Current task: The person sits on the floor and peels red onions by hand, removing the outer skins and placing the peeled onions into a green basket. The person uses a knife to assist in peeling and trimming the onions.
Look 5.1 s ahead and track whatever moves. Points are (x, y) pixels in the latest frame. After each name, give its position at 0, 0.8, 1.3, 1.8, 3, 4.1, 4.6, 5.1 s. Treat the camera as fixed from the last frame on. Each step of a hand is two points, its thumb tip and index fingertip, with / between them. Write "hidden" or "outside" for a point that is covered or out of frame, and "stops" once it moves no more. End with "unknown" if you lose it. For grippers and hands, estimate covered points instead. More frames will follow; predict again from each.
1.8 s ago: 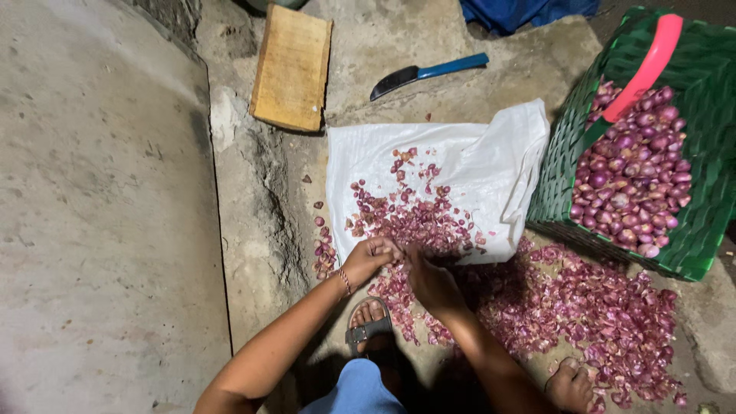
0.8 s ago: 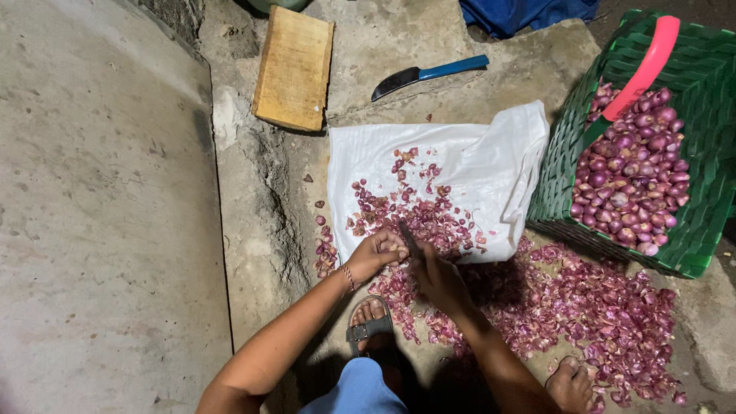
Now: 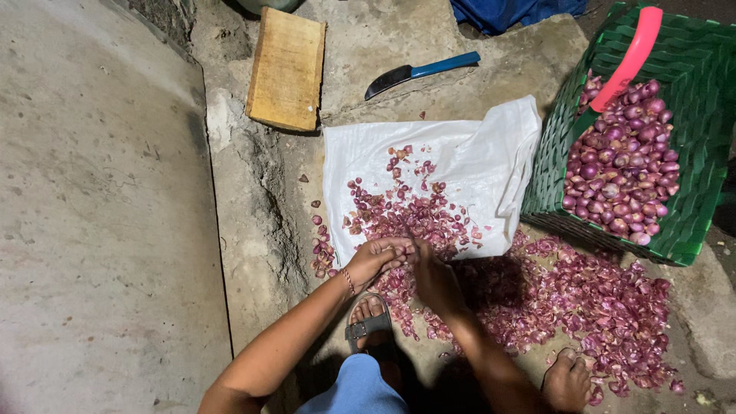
dark knife with wooden handle: (415, 247) (416, 261) (414, 266) (417, 262) (446, 250) (423, 254) (416, 257) (430, 250)
small red onion: (406, 252) (402, 271) (404, 280) (405, 277) (412, 269) (412, 258) (410, 260) (417, 255)
left hand: (398, 249)/(408, 242) (404, 288)/(403, 275) (406, 293)/(401, 284) (401, 278)/(417, 265) (412, 265)/(430, 250) (414, 256)/(414, 253) (410, 258)/(403, 259) (411, 263)/(417, 254)
right hand: (414, 257)/(418, 244) (409, 279)/(406, 266) (408, 281)/(405, 277) (410, 283)/(416, 269) (417, 264)/(419, 254) (422, 269)/(416, 250) (417, 271)/(419, 254) (433, 258)/(432, 252)

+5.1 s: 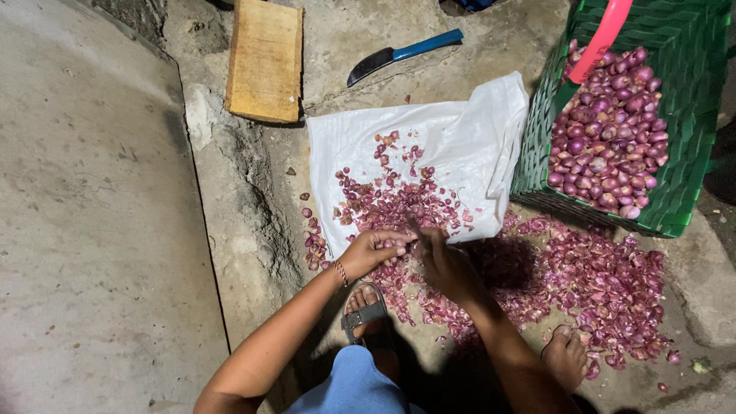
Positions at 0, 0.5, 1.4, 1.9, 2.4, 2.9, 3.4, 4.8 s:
dark knife with wooden handle: (422, 238) (414, 246) (435, 201) (387, 144) (382, 153) (357, 171) (369, 187) (391, 146)
handful of small red onions: hidden hidden hidden (345, 189) (356, 186) (351, 198) (356, 206) (331, 221)
left hand: (403, 252)/(409, 243) (400, 253)/(405, 246) (421, 142)/(437, 132) (346, 191)/(351, 181) (349, 171)/(367, 176) (341, 179)/(358, 183) (356, 200)/(360, 199) (322, 209)/(326, 216)
right hand: (425, 247)/(424, 240) (420, 261)/(414, 244) (432, 211)/(439, 203) (390, 150)/(392, 146) (376, 164)/(379, 153) (356, 191)/(351, 177) (367, 203)/(360, 186) (406, 150)/(397, 148)

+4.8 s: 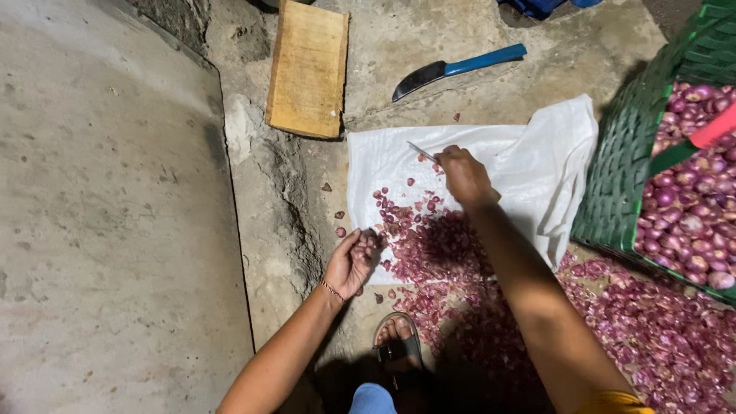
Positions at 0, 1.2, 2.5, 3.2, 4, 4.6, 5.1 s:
dark knife with wooden handle: (435, 160) (419, 179) (432, 230) (485, 268) (543, 267) (572, 287) (572, 287)
handful of small red onions: (367, 246) (376, 255) (411, 259) (442, 288) hidden hidden hidden
left hand: (358, 232)/(363, 241) (376, 240)/(383, 242) (404, 243)/(424, 247) (447, 273)/(455, 280) (405, 197)/(422, 202) (367, 214)/(371, 218) (379, 211)/(387, 200)
right hand: (452, 166)/(442, 163) (421, 193)/(422, 185) (424, 248)/(424, 244) (461, 279)/(463, 271) (513, 254)/(511, 251) (485, 235)/(484, 233) (456, 211)/(453, 199)

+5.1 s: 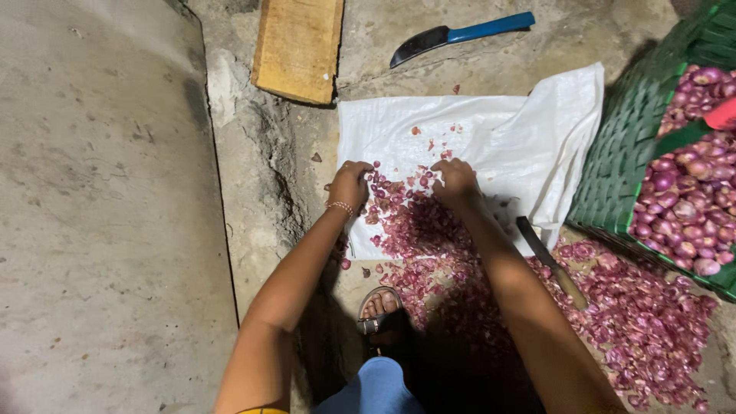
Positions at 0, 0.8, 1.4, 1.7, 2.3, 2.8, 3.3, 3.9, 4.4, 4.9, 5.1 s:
small red onion: hidden hidden hidden hidden hidden hidden hidden (377, 196) (544, 239) hidden hidden
left hand: (361, 179)/(370, 167) (370, 171)/(371, 166) (363, 179)/(364, 174) (367, 183)/(370, 176) (361, 202)/(366, 196) (364, 203)/(366, 203) (372, 209)/(371, 205) (379, 205)/(374, 199) (359, 207)/(358, 201) (363, 206)/(365, 207) (380, 209)/(385, 207)
right hand: (440, 182)/(438, 170) (418, 155)/(417, 164) (383, 162)/(389, 159) (374, 182)/(376, 198) (389, 198)/(387, 206) (373, 175)/(378, 183) (393, 181)/(389, 192) (380, 198)/(383, 205) (545, 238)/(521, 240) (581, 204)/(590, 191) (483, 181)/(476, 171)

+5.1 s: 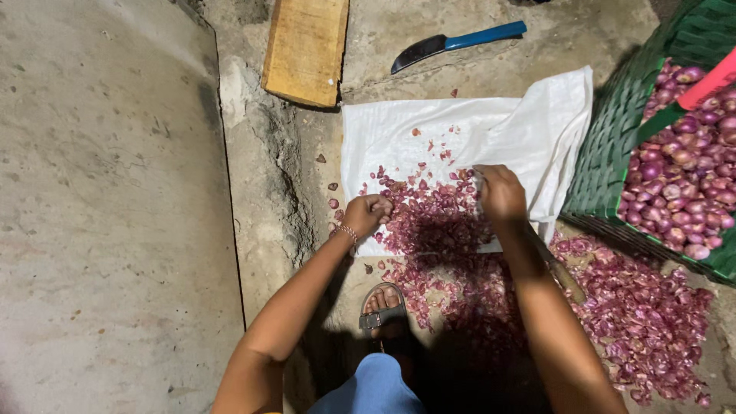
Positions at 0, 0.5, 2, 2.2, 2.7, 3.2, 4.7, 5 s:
small red onion: hidden hidden hidden hidden hidden (432, 192) (405, 229) (405, 238)
left hand: (387, 211)/(392, 209) (376, 214)/(378, 211) (383, 183)/(388, 180) (396, 189)/(396, 187) (393, 191)/(391, 178) (430, 199)/(434, 190) (405, 224)/(411, 223) (404, 240)/(408, 231)
right hand: (485, 180)/(478, 171) (487, 171)/(485, 170) (430, 187)/(431, 181) (438, 178)/(438, 181) (452, 194)/(451, 191) (438, 185)/(442, 188) (413, 229)/(416, 226) (412, 241)/(417, 238)

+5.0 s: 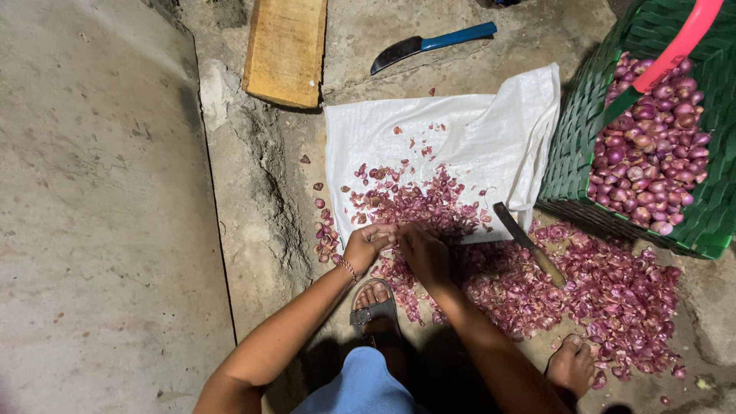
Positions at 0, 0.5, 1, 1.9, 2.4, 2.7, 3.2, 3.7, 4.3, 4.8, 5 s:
small red onion: (392, 236) (398, 237) (401, 239) (397, 238) (405, 234) (407, 234) (413, 238) stops
left hand: (391, 238)/(395, 229) (394, 242)/(399, 234) (391, 238)/(394, 233) (397, 242)/(396, 234) (398, 233)/(406, 224) (401, 234)/(406, 223) (407, 239)/(414, 230) (408, 240)/(410, 229) (410, 239)/(410, 227) (408, 234)/(413, 221) (409, 236)/(416, 225)
right hand: (399, 236)/(403, 233) (407, 238)/(408, 228) (402, 242)/(406, 237) (411, 257)/(413, 251) (410, 241)/(419, 230) (408, 239)/(418, 229) (417, 237)/(422, 233) (417, 238)/(423, 232) (420, 233)/(422, 228) (417, 235)/(422, 231) (423, 231)/(425, 229)

